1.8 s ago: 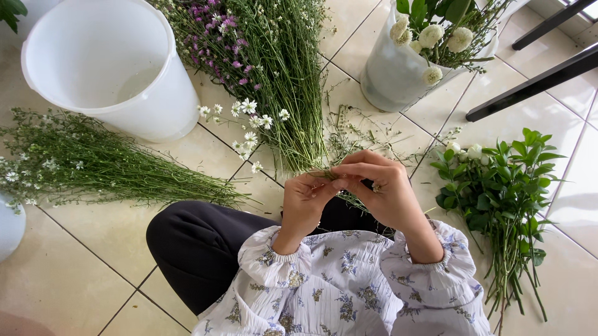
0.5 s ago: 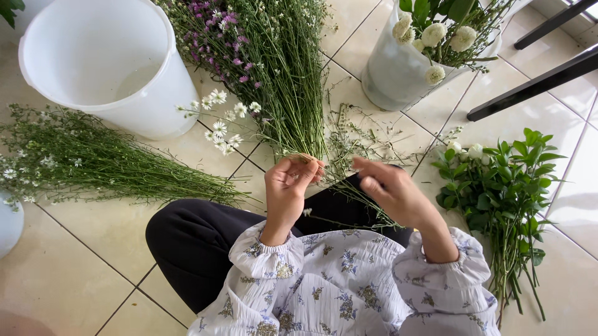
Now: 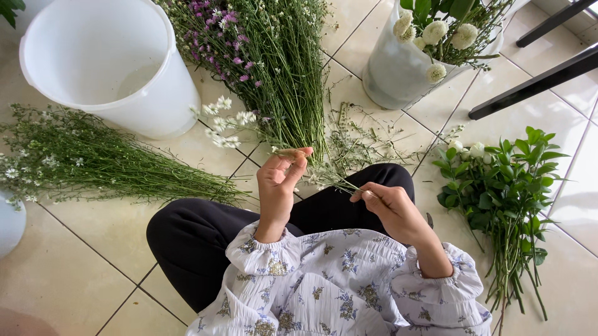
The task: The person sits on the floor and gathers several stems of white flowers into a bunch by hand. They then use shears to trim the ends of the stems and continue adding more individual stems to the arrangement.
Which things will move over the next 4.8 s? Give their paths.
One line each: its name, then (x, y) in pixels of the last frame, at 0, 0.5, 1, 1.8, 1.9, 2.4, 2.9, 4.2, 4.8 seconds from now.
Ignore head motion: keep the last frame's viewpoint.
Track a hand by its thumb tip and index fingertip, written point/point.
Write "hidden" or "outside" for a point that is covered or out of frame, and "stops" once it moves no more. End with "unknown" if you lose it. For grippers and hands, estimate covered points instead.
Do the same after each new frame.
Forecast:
single white aster stem: (285, 154) (269, 170) (288, 185) (291, 194) (297, 201) (314, 202) (318, 200) (321, 197) (291, 186)
left hand: (306, 158)/(305, 156) (278, 165)/(239, 120) (284, 162)/(261, 134) (273, 182)/(261, 158) (275, 187)/(292, 171) (304, 194)/(315, 183) (303, 199)/(314, 182) (298, 181)/(302, 184) (236, 152)/(238, 149)
right hand: (366, 192)/(356, 205) (372, 205)/(387, 225) (363, 220)/(382, 228) (362, 210)/(378, 222) (359, 209)/(348, 208) (331, 221)/(337, 209) (338, 186)/(335, 179) (407, 131)/(413, 117) (371, 218)/(367, 224)

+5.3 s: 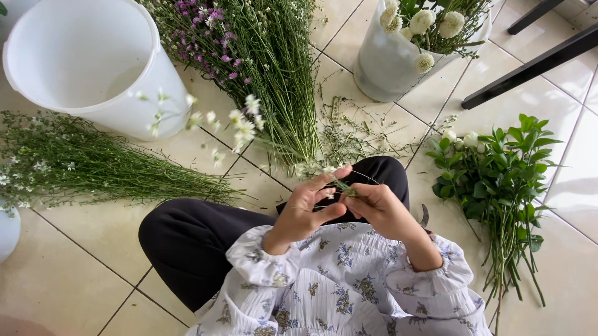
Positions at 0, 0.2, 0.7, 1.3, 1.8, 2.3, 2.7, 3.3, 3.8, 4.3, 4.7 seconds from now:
single white aster stem: (290, 166) (267, 175) (234, 155) (214, 189) (205, 164) (224, 175) (237, 144) (221, 170) (225, 167) (241, 168) (234, 160)
black and yellow pruning shears: (424, 224) (424, 224) (424, 224) (424, 224) (424, 224) (424, 224) (424, 224) (424, 224) (424, 224) (430, 233) (432, 235)
left hand: (347, 211)/(351, 179) (324, 173)/(332, 171) (248, 148)/(254, 138) (309, 164)/(323, 149) (268, 147)/(264, 127) (327, 175)/(327, 159) (324, 171)/(323, 159) (271, 160)/(268, 149) (259, 156)/(255, 147) (278, 158)/(276, 150) (282, 154)/(279, 146)
right hand: (343, 200)/(345, 212) (351, 210)/(355, 173) (373, 193)/(363, 193) (350, 197)/(342, 204) (356, 183)/(351, 182) (354, 185)/(351, 183) (336, 169)/(336, 174) (458, 123)/(449, 119) (420, 134)/(432, 130) (418, 123)/(407, 133) (395, 255)/(435, 230)

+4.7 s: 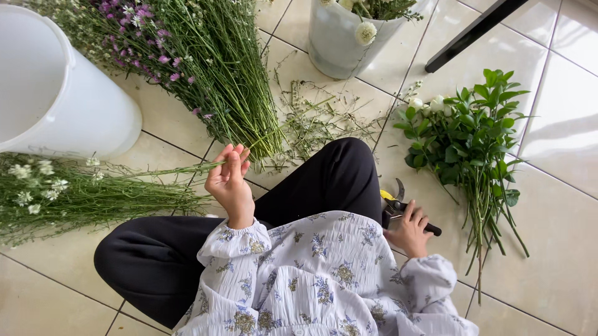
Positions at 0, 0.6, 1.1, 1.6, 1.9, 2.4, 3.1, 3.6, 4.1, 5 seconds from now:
single white aster stem: (182, 170) (179, 153) (181, 140) (181, 112) (135, 129) (58, 198) (70, 198) (76, 190) (76, 190) hidden
black and yellow pruning shears: (404, 210) (433, 189) (358, 179) (378, 169) (379, 176) (348, 186) (342, 183) (354, 181) (395, 206) (394, 205)
left hand: (234, 153)/(231, 146) (252, 143)/(250, 133) (280, 142)/(280, 131) (293, 131)/(293, 120) (266, 139)/(266, 131) (100, 179)/(103, 176) (177, 165)/(180, 163) (138, 199)/(156, 189) (225, 139)/(216, 132) (242, 125)/(195, 120)
right hand: (377, 232)/(413, 201) (441, 216)/(403, 179) (350, 196)/(345, 189) (371, 191)/(370, 187) (378, 196)/(369, 186) (364, 190)/(351, 178) (360, 187)/(350, 177) (365, 188)/(361, 188) (388, 221)/(403, 198) (254, 113)/(265, 101)

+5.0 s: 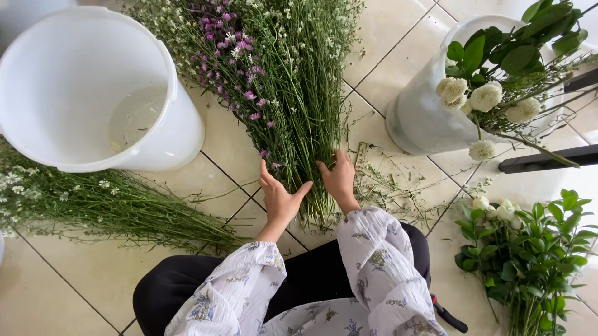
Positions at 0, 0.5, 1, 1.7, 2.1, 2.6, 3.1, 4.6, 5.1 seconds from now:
bunch of white aster stems: (325, 89) (346, 86) (374, 87) (355, 88) (339, 89) (329, 84) (354, 72) (356, 206) (358, 211)
left hand: (312, 183)/(264, 161) (288, 189)/(254, 160) (287, 183)/(254, 168) (306, 179)/(313, 171) (306, 168)/(307, 165) (305, 162)/(309, 157) (301, 161)/(308, 158) (256, 247)/(272, 181) (159, 276)/(256, 194)
right hand: (319, 162)/(332, 152) (359, 156)/(354, 158) (369, 152)/(365, 150) (342, 162)/(344, 157) (336, 159)/(351, 153) (314, 172)/(319, 164) (330, 201)/(323, 198) (478, 306)/(477, 290) (483, 304)/(488, 291)

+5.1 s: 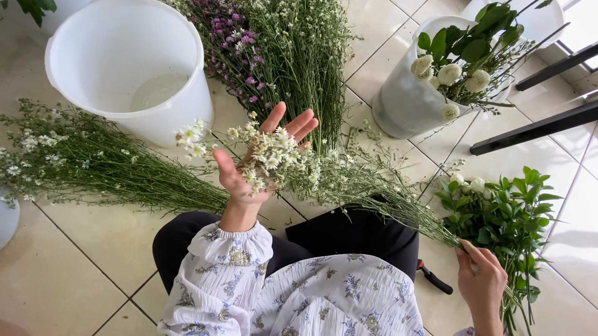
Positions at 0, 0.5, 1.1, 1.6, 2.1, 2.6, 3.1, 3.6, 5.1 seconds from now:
bunch of white aster stems: (350, 180) (339, 179) (346, 179) (349, 156) (270, 164) (272, 173) (309, 166) (319, 162) (318, 174)
left hand: (214, 154)/(282, 104) (198, 151)/(267, 98) (189, 138)/(251, 93) (159, 127)/(204, 80) (345, 230)/(358, 136) (349, 179)/(353, 178) (326, 184)/(310, 139) (311, 189)/(307, 164) (336, 200)/(326, 136)
right hand: (459, 251)/(463, 240) (467, 247)/(471, 237) (474, 249)/(485, 240) (487, 239)/(493, 225) (418, 219)/(418, 211) (354, 221)/(380, 168) (372, 208)/(384, 198) (390, 185)/(397, 197) (379, 193)/(395, 194)

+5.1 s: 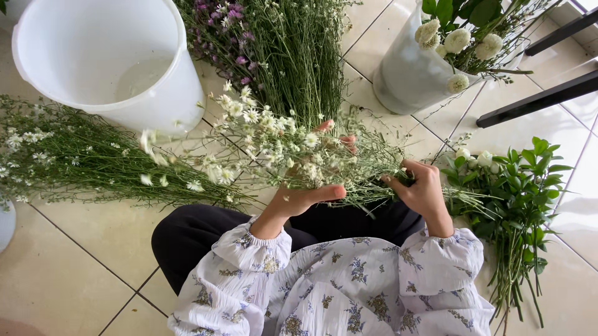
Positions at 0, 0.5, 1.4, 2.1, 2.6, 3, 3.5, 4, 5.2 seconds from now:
bunch of white aster stems: (322, 163) (302, 159) (299, 158) (291, 154) (290, 157) stops
left hand: (345, 193)/(330, 124) (323, 162)/(323, 134) (324, 171)/(322, 141) (310, 169)/(303, 149) (307, 186)/(311, 179) (320, 164)/(321, 147) (322, 166)/(320, 158) (311, 161)/(320, 153) (326, 162)/(315, 148)
right hand: (387, 179)/(405, 180) (384, 178)/(397, 144) (342, 142)/(348, 129) (331, 148)/(332, 145) (315, 147)/(316, 141) (327, 152)/(325, 151) (333, 153)/(333, 156) (333, 156)/(331, 156) (327, 162)/(327, 163)

